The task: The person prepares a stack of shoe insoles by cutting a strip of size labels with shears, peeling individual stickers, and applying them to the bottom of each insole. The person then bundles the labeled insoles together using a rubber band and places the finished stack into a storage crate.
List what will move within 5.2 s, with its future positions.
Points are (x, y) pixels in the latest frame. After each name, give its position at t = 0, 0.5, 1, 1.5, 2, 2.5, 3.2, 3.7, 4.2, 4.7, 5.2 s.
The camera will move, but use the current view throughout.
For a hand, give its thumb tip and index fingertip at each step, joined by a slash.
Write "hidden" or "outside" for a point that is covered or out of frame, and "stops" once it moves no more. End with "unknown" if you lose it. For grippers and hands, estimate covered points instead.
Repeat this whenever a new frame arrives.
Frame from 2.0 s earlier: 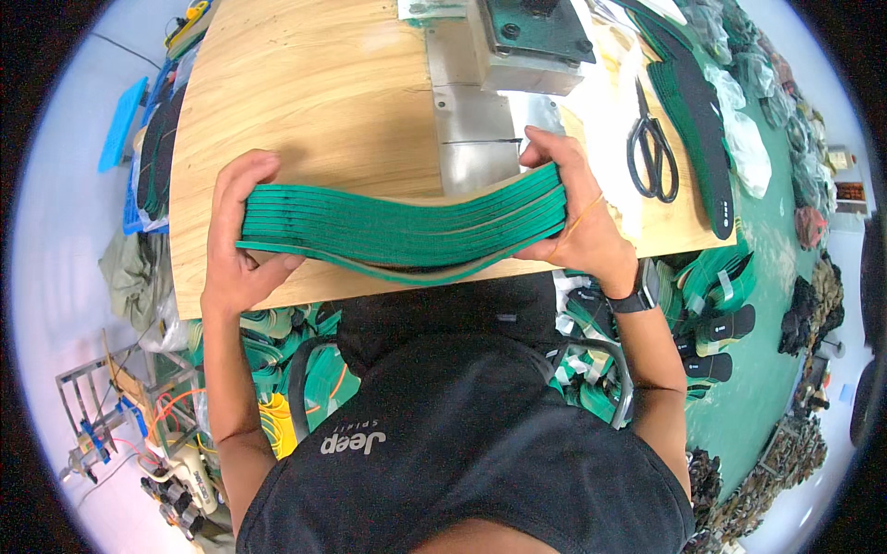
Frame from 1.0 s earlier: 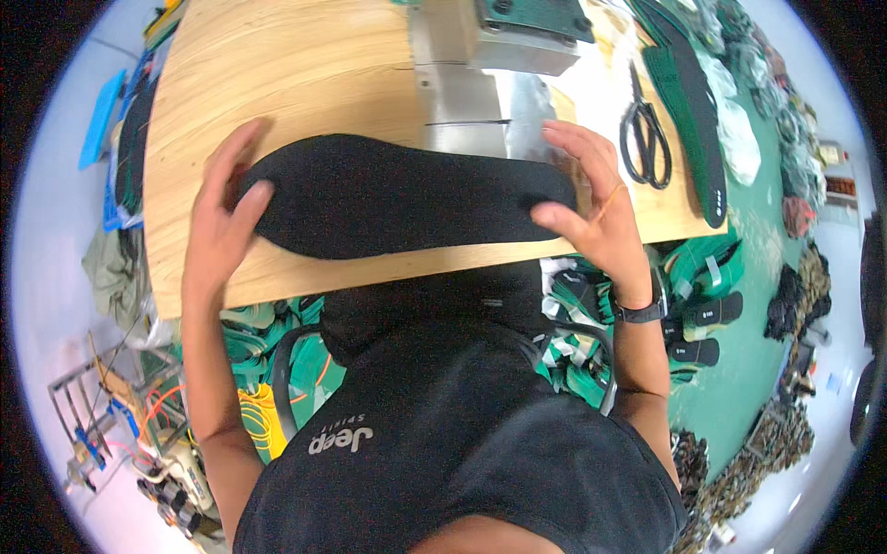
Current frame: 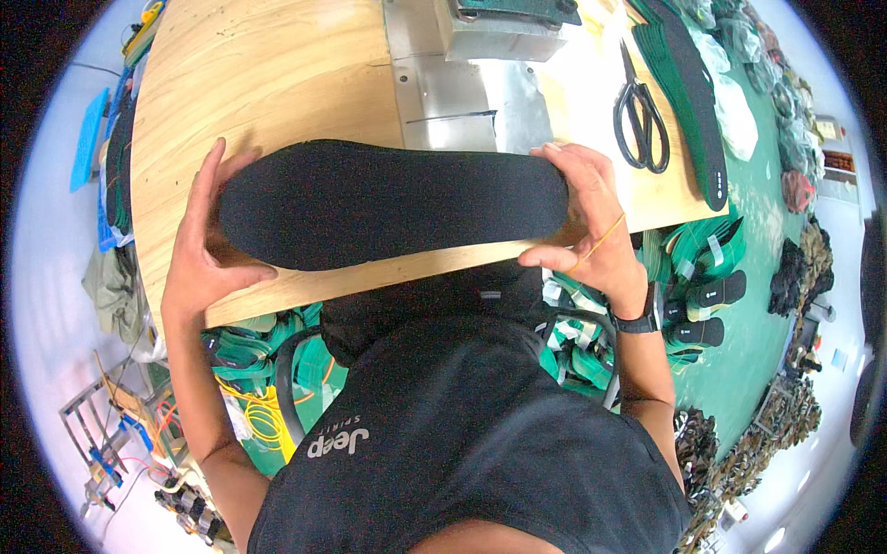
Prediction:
stack of black and green insoles: (394, 201) (390, 184) (375, 100) (371, 90) stops
black shears: (638, 108) (638, 108) (638, 108) (638, 108) (638, 108) (638, 106) (638, 103) (634, 276) (603, 298) (596, 290) (699, 264)
small clear label piece: hidden hidden hidden hidden hidden (654, 171) (578, 188) (562, 190) (571, 212) (571, 221) (571, 225)
left hand: (277, 276)/(231, 140) (275, 222)/(230, 114) (259, 158)/(234, 67) (251, 150)/(221, 65) (369, 223)/(395, 187) (627, 185)/(625, 162) (568, 174)/(571, 195) (551, 166)/(551, 192) (579, 212)/(567, 225) (576, 222)/(562, 235) (584, 284)/(576, 279)
right hand: (521, 254)/(546, 154) (531, 212)/(559, 129) (514, 109)/(530, 50) (512, 106)/(543, 46) (586, 67)/(604, 46) (682, 109)/(698, 83) (643, 120)/(658, 103) (614, 330)/(616, 241) (592, 366)/(586, 260) (596, 343)/(570, 270) (670, 270)/(689, 231)

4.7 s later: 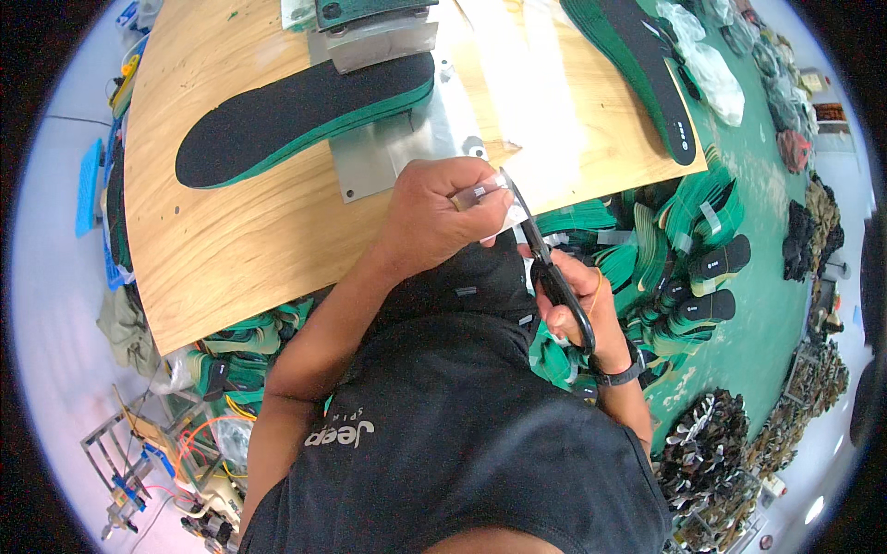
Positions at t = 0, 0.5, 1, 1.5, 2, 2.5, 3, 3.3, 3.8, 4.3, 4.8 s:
black shears: (549, 266) (663, 217) (597, 79) stops
small clear label piece: (492, 194) (488, 197) (484, 201) (419, 182) (405, 136) (406, 79) (400, 76) (400, 76) (400, 78) (400, 80) (401, 72)
left hand: (505, 196)/(494, 212) (535, 261)/(527, 257) (469, 196)/(497, 187) (397, 184)/(440, 160) (326, 171)/(337, 123) (336, 125)/(317, 59) (339, 129)/(320, 61) (337, 128)/(320, 58) (338, 124)/(324, 57) (330, 129)/(316, 86) (326, 128)/(316, 95)
right hand: (549, 321)/(526, 251) (630, 232)/(651, 187) (591, 129)/(606, 98) (434, 207)/(426, 205) (428, 162)/(414, 185) (429, 88)/(418, 115) (425, 86)/(413, 110) (426, 84)/(415, 108) (473, 86)/(454, 96) (450, 113)/(468, 61) (427, 88)/(432, 78)

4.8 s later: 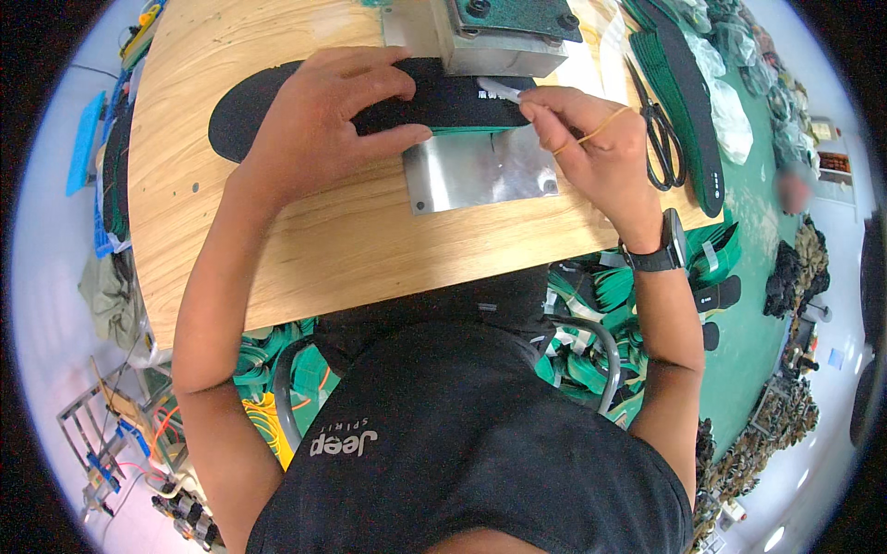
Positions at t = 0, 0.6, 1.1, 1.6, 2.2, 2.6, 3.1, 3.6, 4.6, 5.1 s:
black shears: (657, 127) (657, 127) (657, 127) (657, 127) (657, 127) (657, 127) (657, 127) (657, 127) (701, 187) (608, 277)
long clear label strip: (614, 120) (614, 120) (614, 120) (614, 120) (614, 120) (607, 107) (546, 176) (559, 206) (465, 213) (498, 229)
left hand: (397, 127)/(394, 87) (299, 74)/(329, 44) (323, 73)/(337, 66) (310, 61)/(319, 64) (329, 57)/(333, 61) (322, 40)/(328, 7) (608, 210)/(617, 193) (607, 196)/(623, 169) (467, 170)/(481, 172) (510, 189)/(519, 205)
right hand: (528, 117)/(532, 107) (524, 134)/(529, 120) (505, 141)/(507, 112) (493, 163)/(496, 141) (646, 71)/(653, 62) (595, 8)/(625, 11) (606, 275)/(630, 243) (580, 338)/(601, 312) (697, 197)/(709, 170) (603, 359)/(591, 237)

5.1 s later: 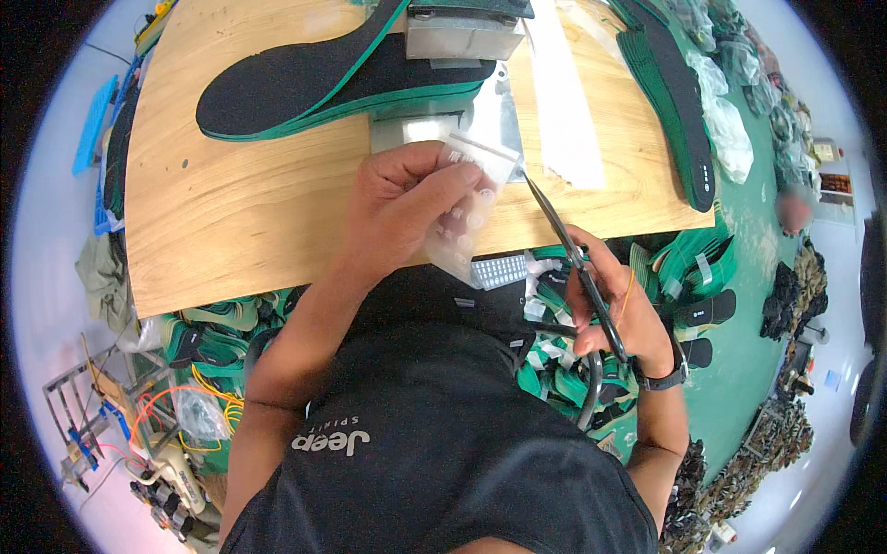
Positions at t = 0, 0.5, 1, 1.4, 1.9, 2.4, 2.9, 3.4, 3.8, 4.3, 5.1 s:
stack of black and green insoles: (344, 83) (344, 83) (344, 83) (344, 83) (344, 83) (344, 83) (364, 76) (347, 86) (336, 83) (343, 89) (343, 91)
black shears: (579, 266) (571, 258) (566, 263) (559, 275) (606, 265) (635, 117) (643, 123) stops
long clear label strip: (464, 215) (470, 223) (479, 238) (484, 253) (490, 254) (521, 277) (357, 457) (427, 395) (440, 239) (451, 161) (458, 161)
left hand: (469, 167)/(480, 185) (484, 186)/(492, 195) (488, 206)/(492, 218) (495, 225)/(490, 236) (501, 227)/(502, 232) (523, 266)/(528, 264) (330, 100)/(336, 8) (344, 93)/(352, 35) (311, 30)/(322, 15) (327, 30)/(351, 33) (318, 30)/(340, 44)
right hand: (572, 354)/(566, 230) (565, 353)/(552, 224) (568, 355)/(544, 239) (552, 356)/(544, 246) (572, 304)/(592, 246) (631, 174)/(653, 139) (444, 445)/(423, 411) (460, 484)/(451, 483) (448, 228)/(446, 254) (464, 108)/(464, 144) (465, 106)/(465, 141)

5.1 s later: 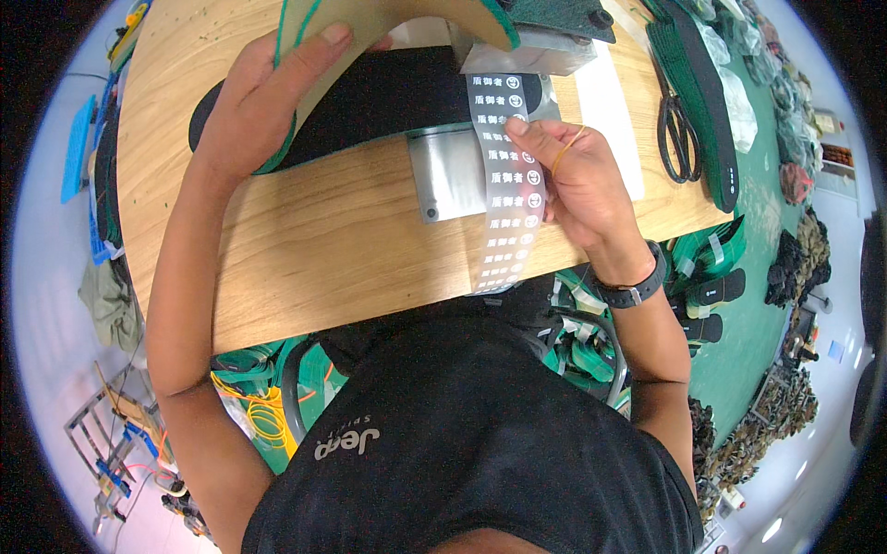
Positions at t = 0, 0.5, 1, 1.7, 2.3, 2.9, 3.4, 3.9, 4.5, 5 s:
long clear label strip: (509, 183) (507, 192) (498, 189) (502, 185) (500, 194) (503, 183) (501, 180) (500, 182) (503, 194) (554, 193)
left hand: (336, 33)/(358, 44) (365, 77)/(370, 48) (389, 121)/(383, 55) (307, 48)/(316, 45) (328, 69)/(330, 53) (379, 122)/(363, 64) (295, 55)/(303, 52) (299, 60)/(301, 62) (394, 133)/(378, 58) (313, 70)/(307, 67)
right hand: (512, 119)/(511, 157) (513, 116)/(510, 156) (522, 135)/(516, 164) (522, 127)/(510, 149) (519, 123)/(508, 147) (532, 130)/(519, 153) (516, 110)/(506, 137) (512, 112)/(506, 144) (520, 112)/(512, 151) (589, 127)/(570, 133)

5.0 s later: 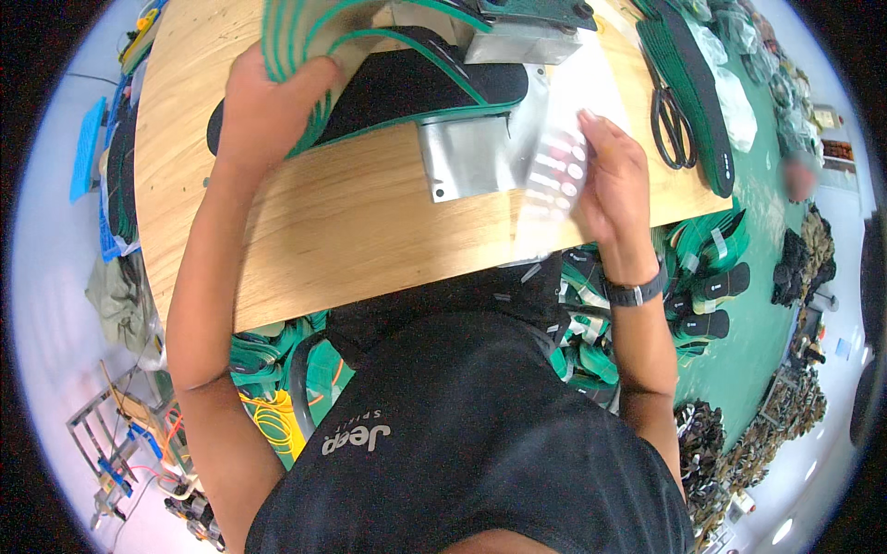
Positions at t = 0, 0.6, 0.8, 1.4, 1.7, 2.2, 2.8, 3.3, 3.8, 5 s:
long clear label strip: (554, 177) (506, 161) (507, 161) (504, 170) (514, 165) (503, 165) (502, 168) (502, 163) (501, 170) (495, 171)
left hand: (332, 62)/(325, 61) (311, 56)/(305, 53) (311, 58)/(305, 60) (391, 116)/(382, 55) (377, 101)/(361, 74) (309, 68)/(303, 62) (319, 76)/(311, 72) (318, 85)/(309, 78) (332, 87)/(326, 63) (366, 99)/(349, 38)
right hand: (584, 114)/(566, 120) (510, 104)/(505, 125) (509, 105)/(504, 127) (515, 98)/(508, 129) (533, 115)/(525, 137) (513, 106)/(513, 136) (511, 112)/(508, 139) (513, 115)/(512, 143) (514, 108)/(517, 149) (515, 121)/(514, 150)

